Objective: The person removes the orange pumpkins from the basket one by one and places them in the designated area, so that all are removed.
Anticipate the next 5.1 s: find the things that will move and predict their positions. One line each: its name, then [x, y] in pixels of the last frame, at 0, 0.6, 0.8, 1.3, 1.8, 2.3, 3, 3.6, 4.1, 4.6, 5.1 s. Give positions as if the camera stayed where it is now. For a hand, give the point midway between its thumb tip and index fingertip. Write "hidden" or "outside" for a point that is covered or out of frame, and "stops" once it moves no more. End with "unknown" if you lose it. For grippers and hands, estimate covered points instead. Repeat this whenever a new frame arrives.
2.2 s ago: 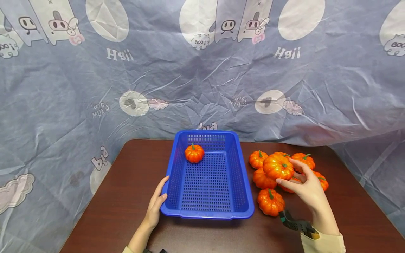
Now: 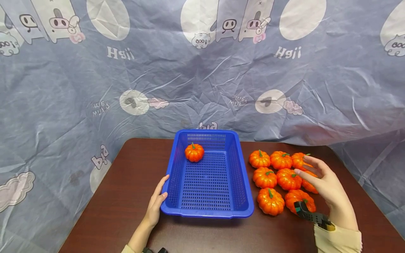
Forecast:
small orange pumpkin: [194, 153] [194, 153] [194, 153] [194, 153] [194, 153] [194, 153] [192, 152] [192, 154] [192, 155] [194, 143] [205, 132]
right hand: [305, 164] [262, 128] [250, 123] [223, 124] [210, 133] [206, 144] [203, 153] [203, 154] [202, 156] [204, 146] [217, 133]

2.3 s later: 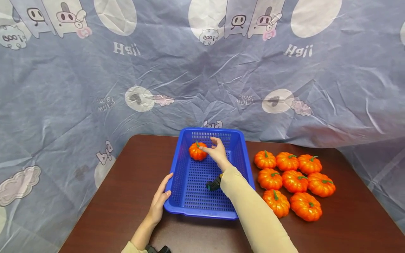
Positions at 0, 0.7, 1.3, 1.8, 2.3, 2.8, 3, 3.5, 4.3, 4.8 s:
small orange pumpkin: [198, 151] [197, 151] [197, 153] [197, 153] [199, 142] [211, 131] [222, 130] [253, 134] [302, 164] [331, 187]
right hand: [211, 143] [207, 152] [207, 153] [207, 154] [209, 145] [223, 132] [234, 132] [267, 137] [316, 171] [343, 198]

